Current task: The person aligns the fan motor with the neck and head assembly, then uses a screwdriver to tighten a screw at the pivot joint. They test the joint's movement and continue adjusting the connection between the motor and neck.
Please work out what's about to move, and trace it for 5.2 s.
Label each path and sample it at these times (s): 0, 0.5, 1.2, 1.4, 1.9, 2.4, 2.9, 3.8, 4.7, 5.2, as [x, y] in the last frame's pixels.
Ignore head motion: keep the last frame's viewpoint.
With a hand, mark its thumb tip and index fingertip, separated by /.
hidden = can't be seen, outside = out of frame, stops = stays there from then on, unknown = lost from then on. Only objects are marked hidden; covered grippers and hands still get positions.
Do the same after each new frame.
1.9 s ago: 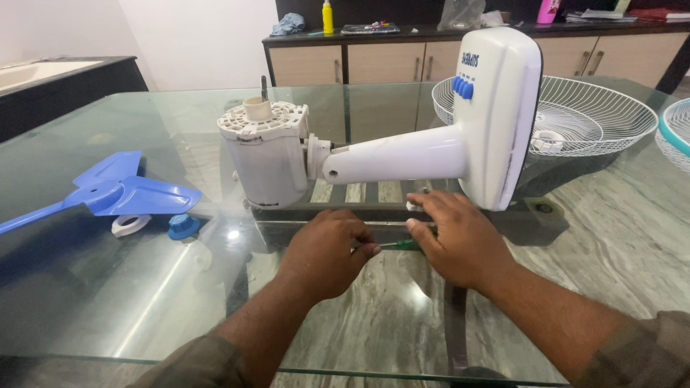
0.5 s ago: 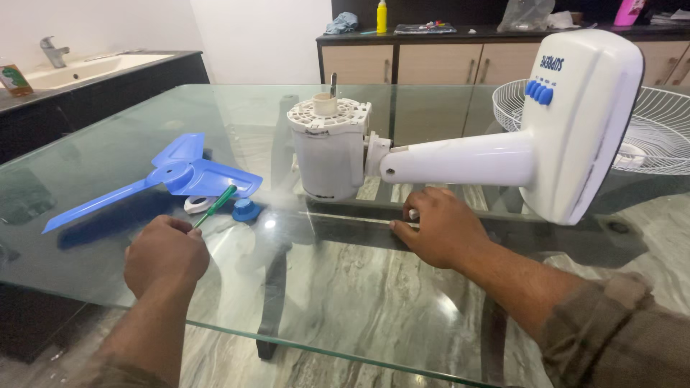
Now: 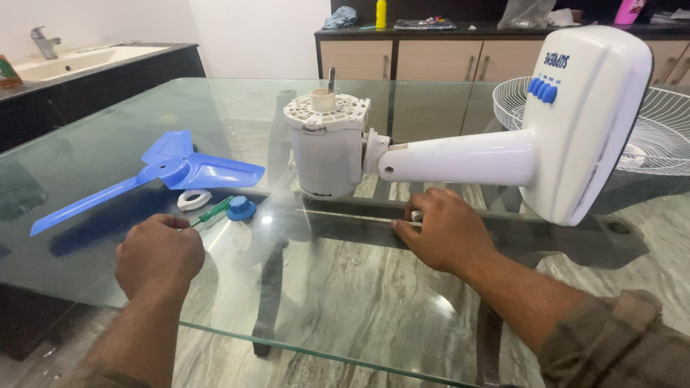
green-handled screwdriver: [199, 220] [213, 207] stops
white table fan body: [458, 158] [458, 158] [458, 158] [453, 154] [449, 150] [450, 156] [451, 150] [443, 154] [464, 150] [454, 139]
white wing-head screw: [416, 216] [421, 208] [507, 194] [585, 164] hidden hidden hidden [631, 146] hidden hidden
left hand: [185, 235]/[182, 225] [195, 215]/[173, 209] [294, 115]/[292, 150] [293, 99]/[286, 133] [299, 119]/[296, 133] [315, 179]/[302, 144] [324, 201]/[313, 163] [332, 127]/[324, 166] [326, 149]/[325, 170] [329, 166]/[304, 145]
right hand: [397, 226]/[413, 222] [402, 217]/[415, 212] [480, 196]/[495, 197] [541, 170]/[586, 154] [542, 158]/[585, 161] [536, 167]/[559, 171] [538, 170]/[574, 179] [610, 116]/[583, 158] [627, 148]/[639, 109] [615, 152]/[619, 118]

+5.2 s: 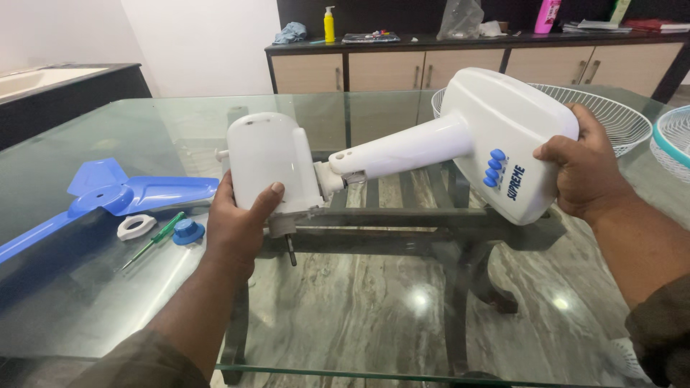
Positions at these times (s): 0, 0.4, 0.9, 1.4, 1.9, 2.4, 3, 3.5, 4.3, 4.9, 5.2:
white table fan body: [401, 149] [402, 150] [400, 152] [392, 151] [383, 152] [389, 149] [389, 149] [392, 148] [402, 154] stops
white wing-head screw: hidden hidden hidden [554, 167] [528, 176] [524, 178] [441, 210] [451, 202] [445, 207] [436, 212] [435, 199]
left hand: [281, 186]/[256, 166] [286, 188]/[252, 168] [289, 184]/[255, 169] [273, 157]/[264, 185] [261, 156]/[256, 179] [346, 238]/[338, 227] [338, 214]/[321, 173] [301, 218]/[278, 154] [302, 217]/[277, 159] [344, 208]/[331, 157] [348, 211]/[341, 164]
right hand: [543, 149]/[543, 118] [541, 145]/[540, 110] [531, 136]/[543, 114] [483, 172]/[546, 158] [467, 186]/[530, 163] [470, 189]/[526, 159] [423, 231]/[437, 215] [429, 223]/[449, 205] [428, 225]/[443, 213] [421, 232]/[435, 216] [411, 201]/[420, 200]

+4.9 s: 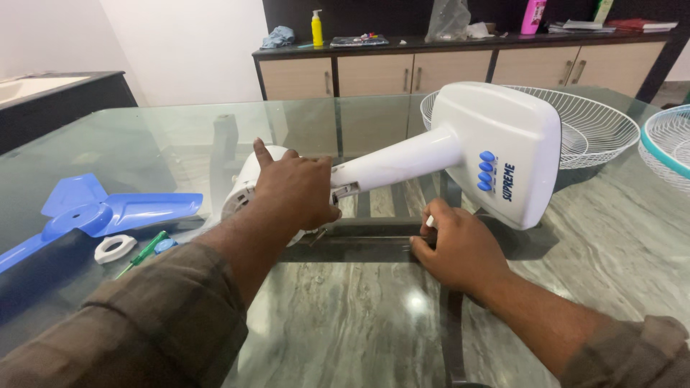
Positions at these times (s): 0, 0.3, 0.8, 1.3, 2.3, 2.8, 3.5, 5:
white table fan body: [397, 160] [397, 163] [402, 165] [398, 163] [397, 174] stops
white wing-head screw: [430, 221] [429, 207] hidden hidden [368, 154] [357, 159] [353, 166] [351, 170]
left hand: [336, 218]/[323, 166] [341, 221]/[333, 173] [343, 220]/[337, 193] [338, 214]/[332, 176] [339, 234]/[345, 180] [340, 233]/[345, 183] [342, 233]/[344, 183] [338, 231]/[337, 184]
right hand: [415, 242]/[429, 225] [404, 210]/[413, 208] [405, 159]/[399, 173] [410, 185]/[402, 191] [368, 158]/[372, 144] [363, 165]/[363, 155] [359, 172]/[356, 159] [379, 178]/[370, 146]

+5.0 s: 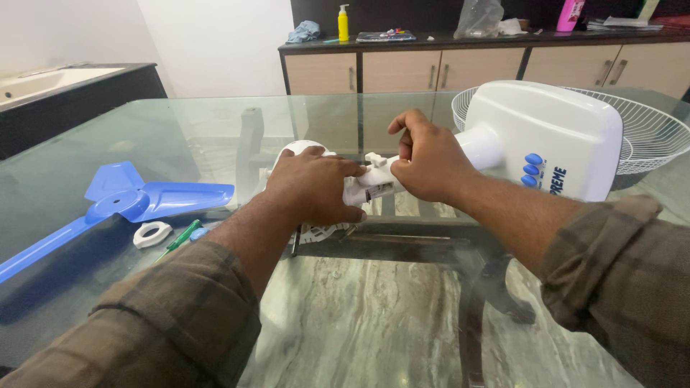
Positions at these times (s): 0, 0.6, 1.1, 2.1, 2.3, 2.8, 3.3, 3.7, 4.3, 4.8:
right hand: [405, 169]/[396, 136] [397, 171]/[393, 143] [398, 166]/[381, 147] [377, 171]/[378, 160] [379, 175]/[379, 149] [386, 169]/[369, 155] [374, 167]/[387, 150] [384, 162]/[386, 155] [380, 170]/[401, 165] [381, 166]/[402, 167]

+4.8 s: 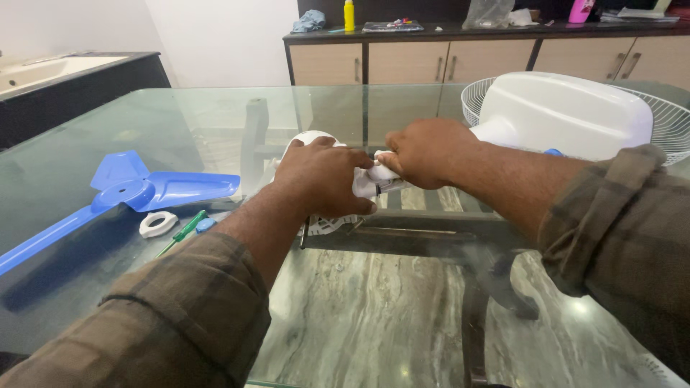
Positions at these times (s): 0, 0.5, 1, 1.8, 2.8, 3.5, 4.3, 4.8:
right hand: [385, 158]/[406, 159] [379, 166]/[403, 162] [405, 163]/[368, 157] [390, 158]/[392, 155] [392, 159]/[378, 144] [407, 157]/[368, 155] [408, 159]/[374, 150] [411, 160]/[373, 147]

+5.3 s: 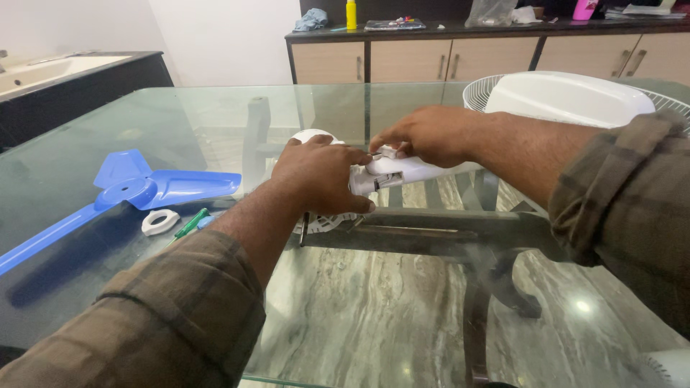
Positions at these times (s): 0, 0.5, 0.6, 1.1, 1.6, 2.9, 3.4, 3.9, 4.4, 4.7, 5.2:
left hand: [371, 214]/[366, 167] [371, 214]/[367, 166] [372, 214]/[367, 166] [371, 213]/[366, 167] [370, 213]/[366, 164] [371, 212]/[367, 165] [372, 211]/[366, 165] [373, 212]/[368, 165] [374, 213]/[368, 166] [373, 211]/[367, 163] [352, 194]/[355, 135]
right hand: [410, 153]/[374, 146] [403, 155]/[375, 148] [402, 157]/[374, 148] [395, 160]/[375, 148] [395, 159]/[368, 145] [384, 154]/[409, 152] [382, 150]/[404, 158] [377, 146]/[404, 166] [390, 157]/[387, 142] [386, 157]/[386, 139] [376, 240]/[366, 212]

